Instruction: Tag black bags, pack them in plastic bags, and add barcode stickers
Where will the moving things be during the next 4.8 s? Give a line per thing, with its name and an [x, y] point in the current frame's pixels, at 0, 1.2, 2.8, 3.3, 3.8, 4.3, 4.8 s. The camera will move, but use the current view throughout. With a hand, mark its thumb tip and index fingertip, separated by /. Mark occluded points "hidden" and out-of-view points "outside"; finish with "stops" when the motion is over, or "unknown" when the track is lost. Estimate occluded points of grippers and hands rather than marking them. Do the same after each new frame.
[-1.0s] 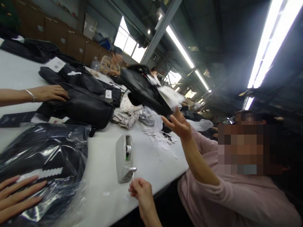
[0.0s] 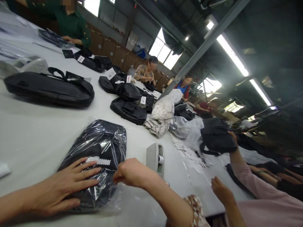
left hand: [78, 197]/[99, 180] [76, 200]/[92, 172] unknown
right hand: [118, 180]/[114, 183] [113, 187]/[118, 161] [168, 175]/[164, 183] [169, 195]/[165, 199] [160, 193]/[159, 199] [70, 176]/[68, 180] [72, 171]/[76, 166]

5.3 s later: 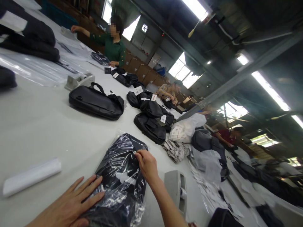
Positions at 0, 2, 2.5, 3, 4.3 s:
black bag in clear plastic wrap: [121, 180] [130, 182] [118, 175] [119, 169] [119, 169]
white barcode sticker sheet: [32, 177] [32, 177] [32, 177] [32, 177] outside
left hand: [87, 218]/[103, 195] [115, 194]/[111, 171] [110, 218]/[120, 199] [94, 202]/[105, 187] outside
right hand: [136, 155]/[135, 156] [160, 201]/[156, 192] [147, 189]/[154, 172] [124, 170]/[131, 157] outside

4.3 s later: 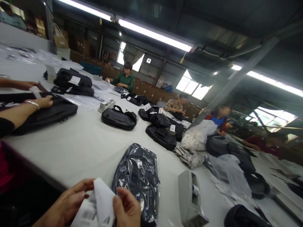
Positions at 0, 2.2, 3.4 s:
white barcode sticker sheet: [96, 207] outside [82, 223]
right hand: [116, 195]/[116, 189] outside outside/[106, 210]

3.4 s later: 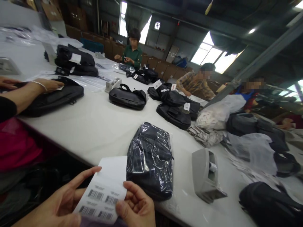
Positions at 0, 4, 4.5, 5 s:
white barcode sticker sheet: [103, 192] [97, 161] [112, 138] [114, 133]
small barcode sticker: hidden [128, 177] [140, 166] [171, 135]
left hand: [81, 207]/[97, 167] [105, 140]/[102, 139] [114, 124]/[113, 126] [141, 134]/[146, 126]
right hand: [120, 203]/[123, 184] [138, 170]/[129, 179] [144, 165]/[143, 170] [172, 133]/[172, 139]

